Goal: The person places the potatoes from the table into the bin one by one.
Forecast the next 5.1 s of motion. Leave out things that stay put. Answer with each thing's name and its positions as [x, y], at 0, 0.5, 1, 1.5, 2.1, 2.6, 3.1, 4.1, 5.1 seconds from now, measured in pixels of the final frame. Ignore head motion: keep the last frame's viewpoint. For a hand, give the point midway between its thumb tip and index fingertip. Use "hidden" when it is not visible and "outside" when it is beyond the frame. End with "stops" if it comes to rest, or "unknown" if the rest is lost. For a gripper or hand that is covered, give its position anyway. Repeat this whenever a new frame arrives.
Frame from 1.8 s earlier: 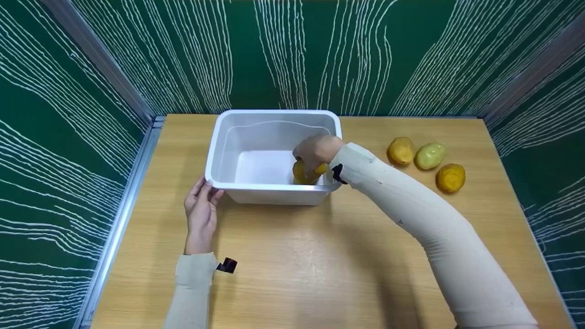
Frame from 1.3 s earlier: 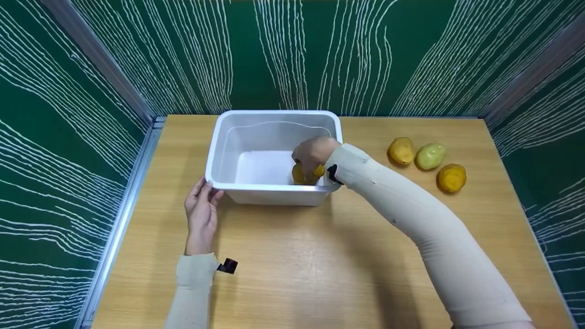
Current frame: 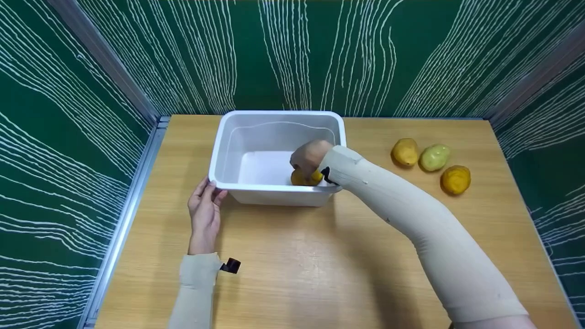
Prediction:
right hand: [313, 177] [312, 177] [309, 178] [305, 179] [306, 182] [304, 181] [310, 178] [332, 162] [346, 154]

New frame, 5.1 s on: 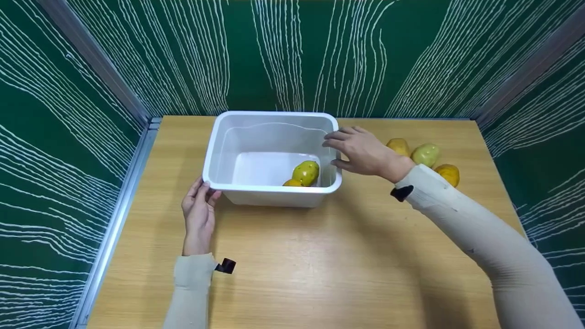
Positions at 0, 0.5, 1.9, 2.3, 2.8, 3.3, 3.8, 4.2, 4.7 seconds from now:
right hand: [339, 154] [358, 149] [402, 151] [405, 150] [408, 150] [405, 149] stops

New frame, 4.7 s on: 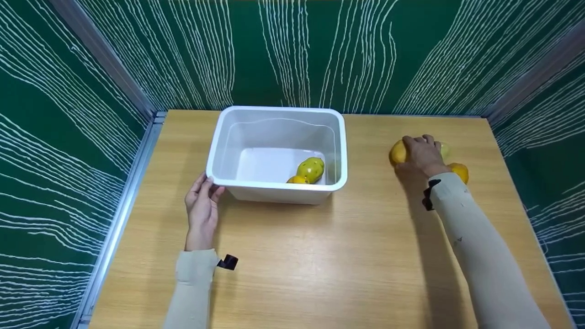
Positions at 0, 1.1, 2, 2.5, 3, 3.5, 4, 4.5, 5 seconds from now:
golden yellow oval potato: [399, 153] [394, 134] [365, 116] [343, 111] [323, 115] [309, 124] [304, 130] [301, 131] [298, 132]
right hand: [412, 151] [404, 133] [375, 116] [353, 110] [333, 114] [318, 123] [313, 132] stops

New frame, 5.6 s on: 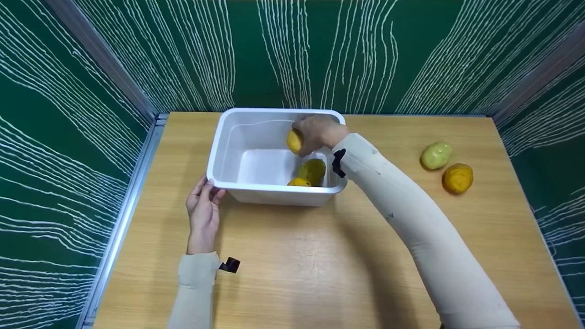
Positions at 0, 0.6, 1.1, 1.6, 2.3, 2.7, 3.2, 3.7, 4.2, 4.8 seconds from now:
golden yellow oval potato: [296, 141] [294, 145] [293, 149] [293, 154] [291, 155] [292, 154] [286, 161] [288, 166] stops
right hand: [308, 146] [305, 150] [306, 154] [306, 158] [304, 160] [304, 159] [308, 158] [313, 150] [320, 139] [344, 128]

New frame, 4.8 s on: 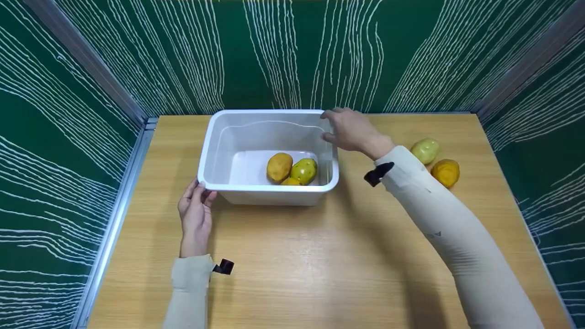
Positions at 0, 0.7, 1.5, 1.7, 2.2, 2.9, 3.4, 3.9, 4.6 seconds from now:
right hand: [333, 127] [370, 127] [400, 139] [405, 142] [417, 145] [426, 148] [429, 149] stops

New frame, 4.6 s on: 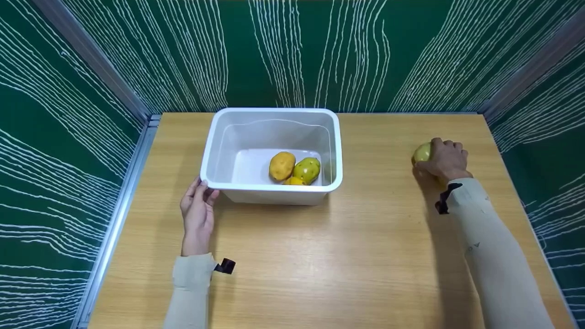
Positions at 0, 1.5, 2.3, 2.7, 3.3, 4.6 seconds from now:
pale green potato: [424, 154] [401, 130] [384, 124] [376, 121] [365, 120] [326, 126]
right hand: [436, 153] [413, 129] [394, 123] [387, 120] [374, 119] [334, 126]

